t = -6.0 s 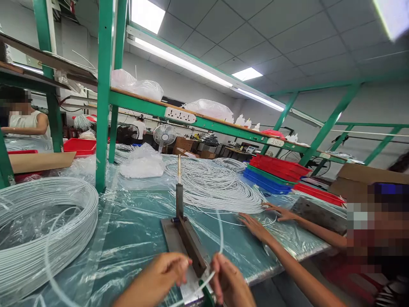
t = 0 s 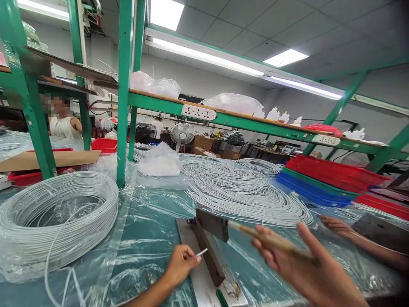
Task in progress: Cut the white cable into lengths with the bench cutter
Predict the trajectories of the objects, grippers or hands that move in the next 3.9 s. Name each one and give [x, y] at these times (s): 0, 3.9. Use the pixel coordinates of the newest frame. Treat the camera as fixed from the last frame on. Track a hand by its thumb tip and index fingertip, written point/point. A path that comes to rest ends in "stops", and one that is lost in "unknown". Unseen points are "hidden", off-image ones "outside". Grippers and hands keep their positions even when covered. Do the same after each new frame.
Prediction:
bench cutter lever with blade: [246, 231] [194, 183]
white cable: [192, 258] [208, 258]
left hand: [204, 255]/[193, 260] [208, 257]/[213, 263]
right hand: [285, 221]/[252, 227] [204, 182]/[204, 186]

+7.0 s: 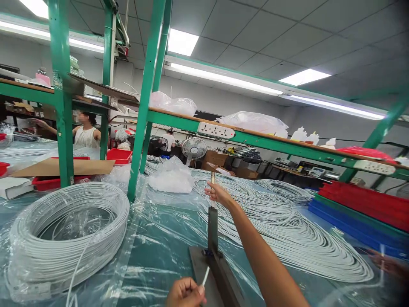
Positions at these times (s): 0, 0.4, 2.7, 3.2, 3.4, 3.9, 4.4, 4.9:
bench cutter lever with blade: [213, 203] [213, 207] [213, 207] [213, 207] [213, 207] [213, 207] [215, 206] [277, 270]
white cable: [202, 287] [166, 237] hidden outside [225, 297] [223, 291] [226, 293] [225, 289]
left hand: [202, 284]/[200, 301] [169, 218]/[173, 227] unknown
right hand: [206, 181]/[208, 183] outside/[170, 277] unknown

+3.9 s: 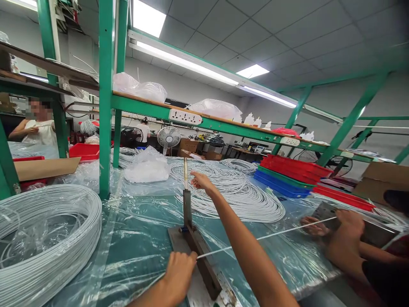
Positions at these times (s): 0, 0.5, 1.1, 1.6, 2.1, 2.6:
bench cutter lever with blade: [187, 189] [188, 188] [234, 229] [242, 274] [239, 274] [242, 262]
white cable: [197, 258] [199, 258] [199, 255] [198, 256] [198, 255] [189, 250]
left hand: [188, 262]/[194, 262] [197, 256]/[195, 264] [198, 255]/[193, 258] [197, 254]/[193, 258] [197, 255]/[194, 259] [199, 243]/[188, 258]
right hand: [190, 170]/[188, 176] [193, 166]/[185, 173] [244, 216]/[238, 225] [250, 304]/outside outside [273, 267]/[246, 262]

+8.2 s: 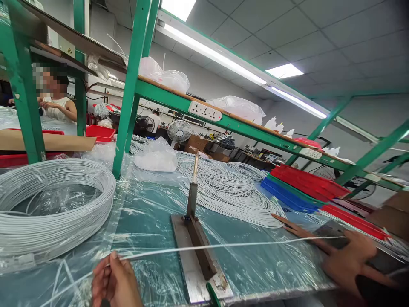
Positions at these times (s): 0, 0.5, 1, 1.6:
white cable: [179, 249] [187, 247] [197, 244] [201, 239]
left hand: [113, 255]/[117, 267] [185, 259]/[184, 231] [188, 248]/[193, 249] [199, 238]/[191, 242]
right hand: [122, 249]/[92, 273] [108, 246]/[99, 259] unknown

